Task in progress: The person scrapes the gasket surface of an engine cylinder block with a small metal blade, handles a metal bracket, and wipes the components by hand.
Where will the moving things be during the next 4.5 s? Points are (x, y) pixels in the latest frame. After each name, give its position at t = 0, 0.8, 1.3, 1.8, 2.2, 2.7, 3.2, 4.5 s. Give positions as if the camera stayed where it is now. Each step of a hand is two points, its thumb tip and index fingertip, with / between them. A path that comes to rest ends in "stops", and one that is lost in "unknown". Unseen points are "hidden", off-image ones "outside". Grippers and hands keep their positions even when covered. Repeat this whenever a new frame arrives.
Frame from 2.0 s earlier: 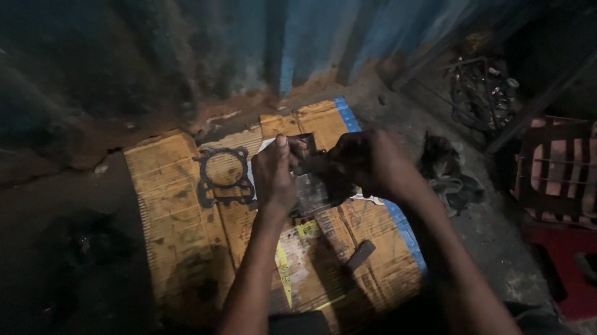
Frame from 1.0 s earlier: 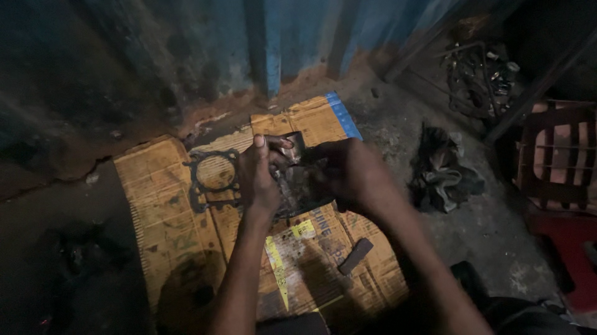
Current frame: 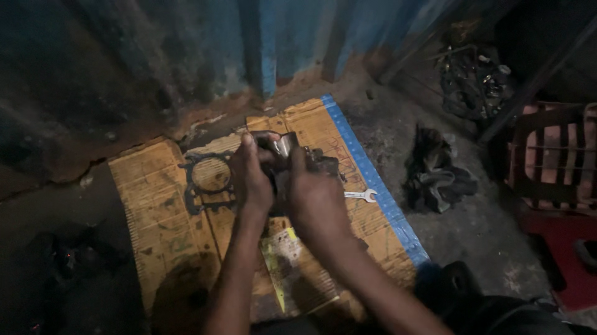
finned metal engine cylinder block: (285, 172) (297, 180) (297, 180) (301, 182) (299, 179) (298, 179) (297, 182) (297, 177)
flat dark metal scraper blade: (323, 156) (322, 159) (323, 162) (331, 166) (331, 163) (325, 163) stops
left hand: (243, 136)/(274, 138) (272, 134)/(290, 157) (270, 137)/(286, 146) (269, 141)/(287, 149) (264, 141)/(284, 146) (271, 139)/(288, 147) (270, 140)/(286, 151) (271, 134)/(284, 145)
right hand: (292, 188)/(298, 158) (339, 169)/(343, 164) (321, 164)/(327, 160) (335, 164)/(329, 162) (337, 164)/(330, 157) (336, 169)/(327, 158) (323, 166)/(322, 163) (332, 162)/(326, 152)

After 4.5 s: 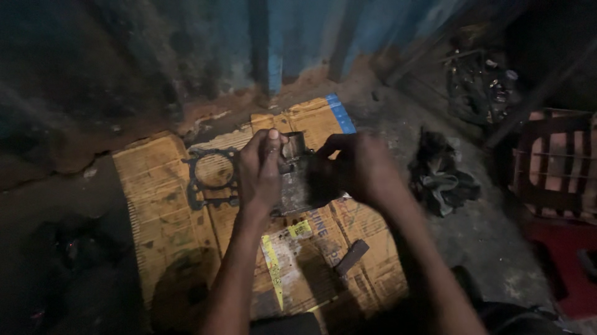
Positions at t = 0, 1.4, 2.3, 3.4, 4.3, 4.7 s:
flat dark metal scraper blade: (324, 163) (327, 167) (362, 162) (353, 146) (340, 145) (345, 143)
left hand: (272, 131)/(284, 143) (284, 162)/(289, 143) (289, 157)/(295, 150) (278, 129)/(278, 135) stops
right hand: (331, 161)/(326, 151) (326, 167)/(323, 159) (353, 162)/(359, 159) (356, 153)/(366, 143) (352, 154)/(352, 139) (359, 153)/(364, 133)

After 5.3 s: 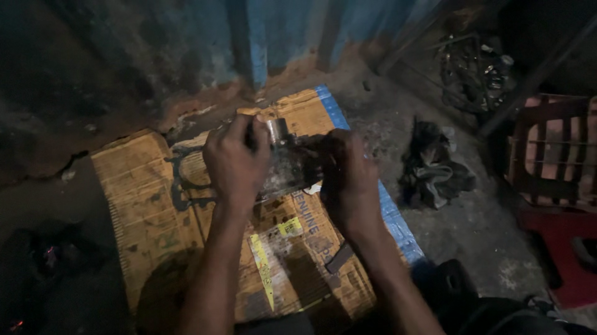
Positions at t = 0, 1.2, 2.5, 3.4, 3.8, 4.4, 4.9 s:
finned metal engine cylinder block: (283, 162) (287, 166) (289, 166) (288, 151) stops
flat dark metal scraper blade: (322, 140) (345, 147) (356, 137) (383, 124) (352, 135) (373, 125) (346, 136)
left hand: (258, 117)/(256, 121) (288, 140)/(278, 140) (292, 142)/(279, 144) (294, 135)/(270, 136) stops
right hand: (329, 158)/(331, 135) (352, 132)/(382, 117) (360, 131)/(381, 121) (358, 136)/(362, 131) (359, 130)/(363, 129) (348, 138)/(356, 135) (336, 136)/(344, 135)

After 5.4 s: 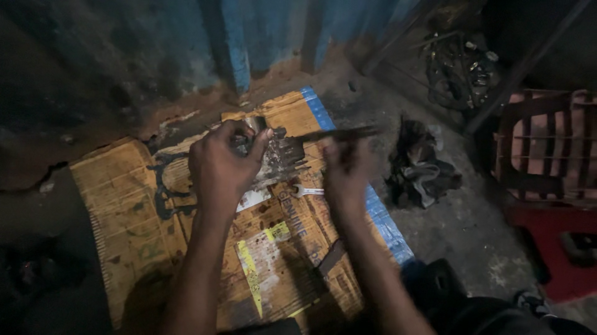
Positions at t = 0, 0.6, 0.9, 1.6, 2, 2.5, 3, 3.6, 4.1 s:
flat dark metal scraper blade: (336, 135) (334, 131) (321, 133) (318, 133) (318, 133) (315, 134) (356, 118) (342, 134) (323, 145)
right hand: (320, 139)/(332, 131) (317, 143)/(325, 139) (316, 137)/(326, 128) (309, 142)/(314, 133) (309, 143)/(313, 138) (306, 141)/(311, 137) (337, 129)/(343, 130) (318, 142)/(321, 139) (314, 145)/(318, 140)

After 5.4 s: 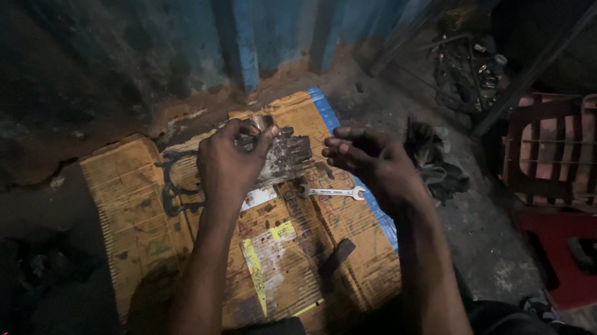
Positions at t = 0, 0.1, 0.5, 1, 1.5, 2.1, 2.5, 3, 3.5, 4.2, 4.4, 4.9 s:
flat dark metal scraper blade: (354, 145) (319, 194) (322, 187) (348, 121) (327, 150) (321, 156) (316, 147) (333, 149) (318, 151) (331, 152) (324, 153) (314, 151)
right hand: (344, 151)/(340, 138) (345, 155)/(345, 140) (312, 200)/(333, 191) (352, 139)/(346, 125) (333, 156)/(330, 149) (327, 158)/(330, 156) (318, 156)/(302, 151) (352, 147)/(332, 134) (332, 165)/(310, 148) (339, 157)/(330, 143) (342, 161)/(323, 146) (336, 161)/(309, 155)

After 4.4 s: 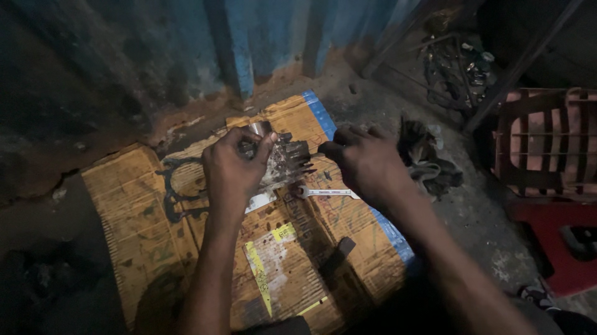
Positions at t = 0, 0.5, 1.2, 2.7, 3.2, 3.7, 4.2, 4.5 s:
flat dark metal scraper blade: (321, 154) (311, 153) (319, 153) (329, 149) (325, 149) (312, 162) stops
right hand: (338, 162)/(319, 148) (333, 162)/(307, 157) (330, 153)/(316, 150) (342, 157)/(333, 146) (351, 158)/(327, 148) (327, 166)/(309, 163) (329, 166)/(312, 157) (327, 168)/(306, 160)

